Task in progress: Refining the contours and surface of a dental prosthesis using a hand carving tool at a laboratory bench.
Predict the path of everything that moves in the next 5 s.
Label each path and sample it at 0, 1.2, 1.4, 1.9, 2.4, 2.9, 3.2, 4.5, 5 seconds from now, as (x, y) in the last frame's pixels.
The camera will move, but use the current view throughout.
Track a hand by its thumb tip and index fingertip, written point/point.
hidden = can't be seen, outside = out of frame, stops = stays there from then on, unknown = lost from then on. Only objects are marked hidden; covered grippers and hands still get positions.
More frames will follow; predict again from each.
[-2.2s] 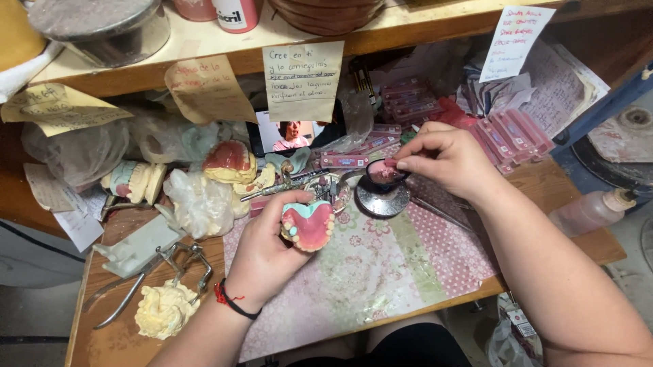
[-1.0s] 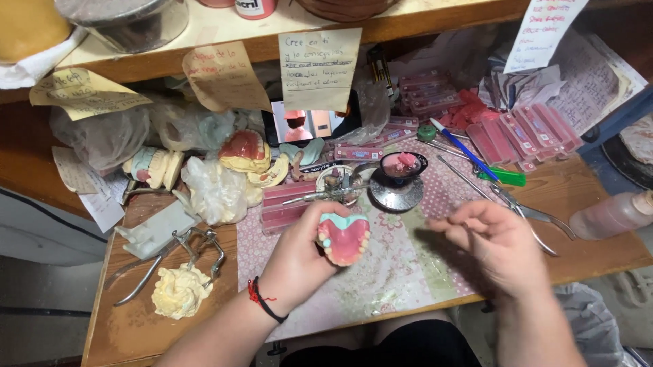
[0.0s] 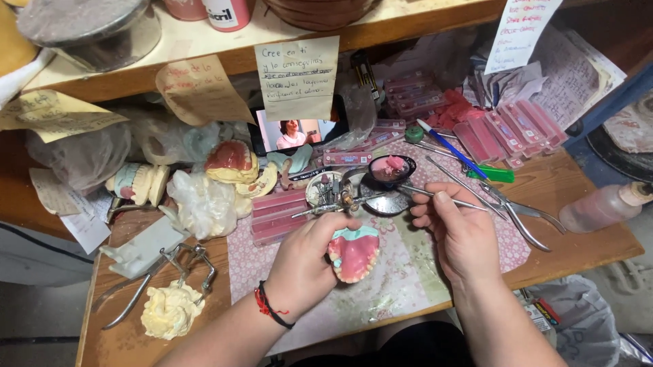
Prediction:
pink wax denture model on metal articulator: (353, 248) (347, 236) stops
metal wax carving tool: (445, 199) (449, 197) (449, 197) (450, 197) (450, 198) (449, 197) (449, 198) (430, 242) (426, 249)
left hand: (352, 255)/(358, 227) (340, 248)/(344, 216) (334, 247)/(343, 214) (335, 248)/(344, 215) (336, 250)/(344, 213) (337, 250)/(343, 211) (336, 251)/(344, 213) (340, 246)/(345, 214) (334, 247)/(345, 215)
right hand: (437, 193)/(427, 188) (454, 190)/(437, 189) (453, 191)/(436, 189) (452, 191)/(436, 189) (454, 193)/(437, 186) (454, 191)/(438, 186) (455, 192)/(438, 186) (439, 245)/(420, 241) (435, 254)/(417, 248)

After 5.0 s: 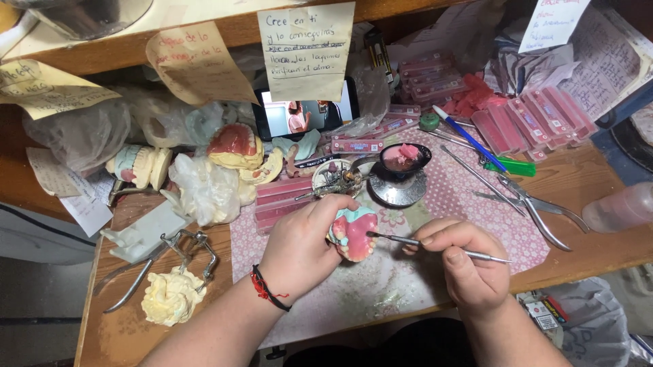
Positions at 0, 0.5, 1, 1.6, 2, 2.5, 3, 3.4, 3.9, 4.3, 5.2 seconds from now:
metal wax carving tool: (440, 247) (441, 247) (471, 183) (460, 222) (438, 256) (446, 261) (471, 184) (489, 194) (436, 254) (438, 260) (474, 185)
right hand: (449, 252)/(430, 245) (451, 253)/(431, 245) (480, 177)/(465, 175) (473, 220)/(448, 221) (446, 261)/(426, 256) (452, 270)/(434, 261) (481, 176)/(465, 175) (494, 187)/(476, 186) (445, 259)/(427, 253) (446, 270)/(431, 261) (480, 179)/(464, 177)

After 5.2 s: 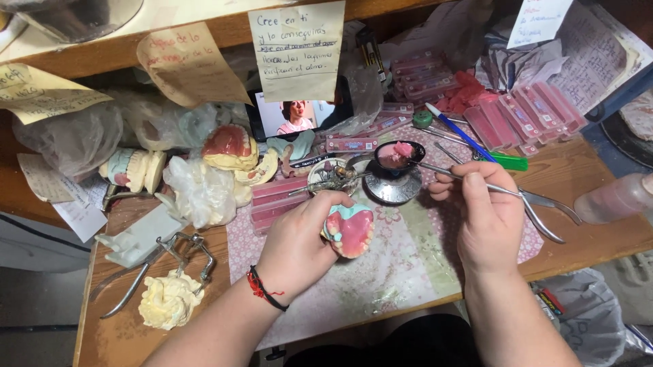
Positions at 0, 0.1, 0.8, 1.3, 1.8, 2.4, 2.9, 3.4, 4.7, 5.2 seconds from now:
metal wax carving tool: (468, 179) (477, 186) (441, 243) (429, 248) (474, 183) (444, 224) (423, 248) (428, 262) (460, 198) (459, 186)
left hand: (338, 242)/(350, 199) (336, 241)/(351, 199) (350, 242)/(351, 209) (344, 241)/(350, 210) (336, 244)/(351, 201) (327, 243)/(349, 208) (336, 242)/(346, 208) (331, 242)/(345, 207) (339, 241)/(351, 198) (365, 246)/(358, 218)
right hand: (474, 173)/(458, 171) (484, 179)/(466, 177) (452, 248)/(435, 240) (436, 253)/(420, 244) (480, 174)/(465, 174) (460, 228)/(442, 227) (431, 254)/(416, 246) (438, 272)/(420, 264) (479, 192)/(453, 192) (460, 178)/(442, 175)

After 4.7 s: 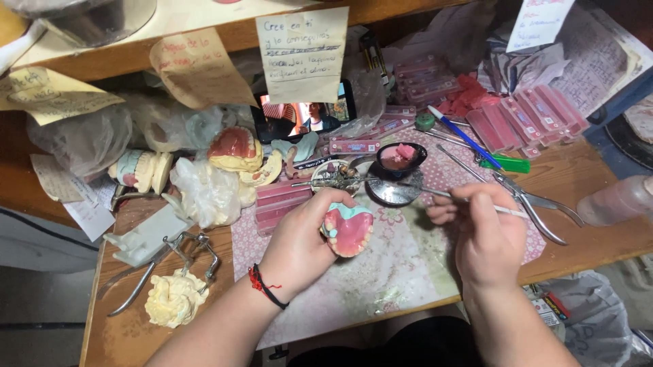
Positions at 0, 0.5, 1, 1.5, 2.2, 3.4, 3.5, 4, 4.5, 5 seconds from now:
pink wax denture model on metal articulator: (348, 225) (354, 236) (335, 256) (329, 260) (325, 264) (322, 264) (321, 265) (319, 262) stops
metal wax carving tool: (462, 199) (462, 186) (485, 180) (482, 179) (420, 246) (405, 236) (403, 238) (397, 240) (408, 249) (406, 252)
left hand: (342, 241)/(354, 198) (368, 246)/(361, 218) (357, 268)/(341, 235) (353, 274)/(336, 238) (354, 276)/(337, 242) (353, 273)/(338, 243) (351, 273)/(337, 243) (349, 279)/(335, 242) stops
right hand: (481, 193)/(456, 193) (462, 179)/(445, 176) (494, 171)/(476, 174) (489, 172)/(473, 171) (439, 234)/(421, 241) (422, 220)/(410, 230) (420, 221)/(408, 231) (414, 225)/(401, 233) (428, 238)/(413, 242) (426, 239)/(412, 245)

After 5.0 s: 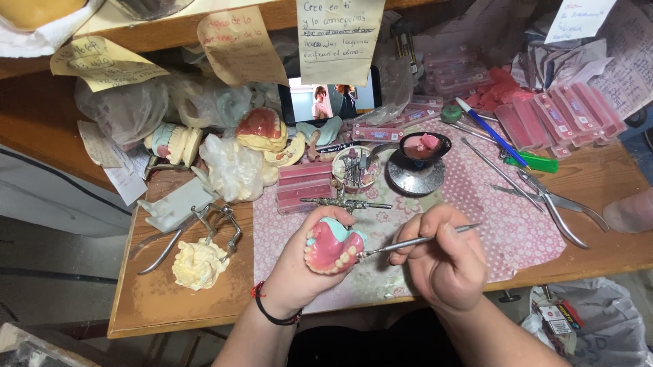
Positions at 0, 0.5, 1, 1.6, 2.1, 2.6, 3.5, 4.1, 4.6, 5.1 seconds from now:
pink wax denture model on metal articulator: (333, 243) (345, 251) (350, 252) (362, 231) (370, 222) (364, 218) (364, 218) (364, 219) (365, 218) (370, 224)
metal wax carving tool: (419, 241) (417, 234) (434, 242) (500, 166) (494, 164) (461, 213) (462, 211) (443, 231) (488, 183) (503, 180)
left hand: (358, 264)/(349, 224) (372, 262)/(357, 232) (374, 260)/(361, 229) (354, 250)/(361, 203) (336, 223)/(370, 196) (333, 229)/(369, 187) (358, 231)/(369, 190) (352, 231)/(369, 191) (363, 237)/(361, 191) (373, 247)/(367, 195)
right hand: (441, 230)/(426, 235) (438, 225)/(421, 230) (447, 236)/(432, 240) (512, 156)/(498, 159) (502, 155)/(489, 159) (480, 212)/(463, 212) (478, 211)/(463, 209) (450, 235)/(435, 231) (512, 177)/(492, 180) (536, 173)/(510, 174)

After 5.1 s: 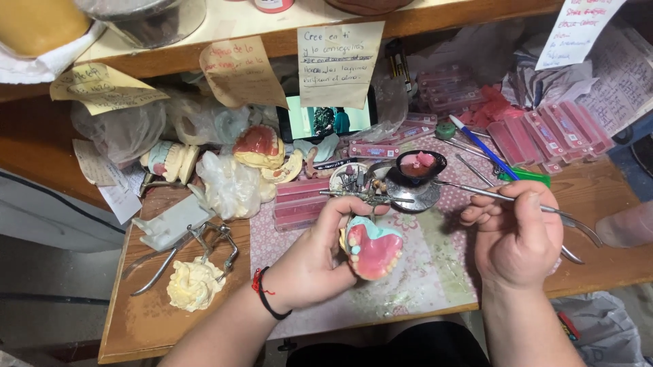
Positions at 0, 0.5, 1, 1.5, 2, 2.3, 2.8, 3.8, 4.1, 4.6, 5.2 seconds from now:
pink wax denture model on metal articulator: (371, 243) (365, 238) (362, 238) (366, 239) (361, 244) (364, 247) (367, 250) (367, 251) (367, 253) stops
metal wax carving tool: (500, 197) (509, 197) (510, 198) (506, 198) (503, 198) (503, 199) (495, 185) (455, 233) (451, 241) (447, 254) (451, 257)
left hand: (375, 265)/(368, 213) (335, 212)/(357, 208) (339, 213)/(330, 209) (344, 215)/(353, 189) (338, 214)/(346, 192) (344, 214)/(358, 192) (347, 219)/(360, 195) (348, 220)/(360, 199) (350, 224)/(359, 198) (355, 231)/(365, 207) (360, 233)/(369, 211)
right hand: (532, 190)/(506, 191) (538, 190)/(514, 192) (535, 193)/(514, 194) (531, 195)/(513, 194) (529, 194)/(511, 195) (528, 193)/(508, 193) (500, 174)/(487, 176) (474, 229)/(458, 229) (465, 241)/(452, 238) (454, 259)/(440, 253) (455, 260)/(444, 258)

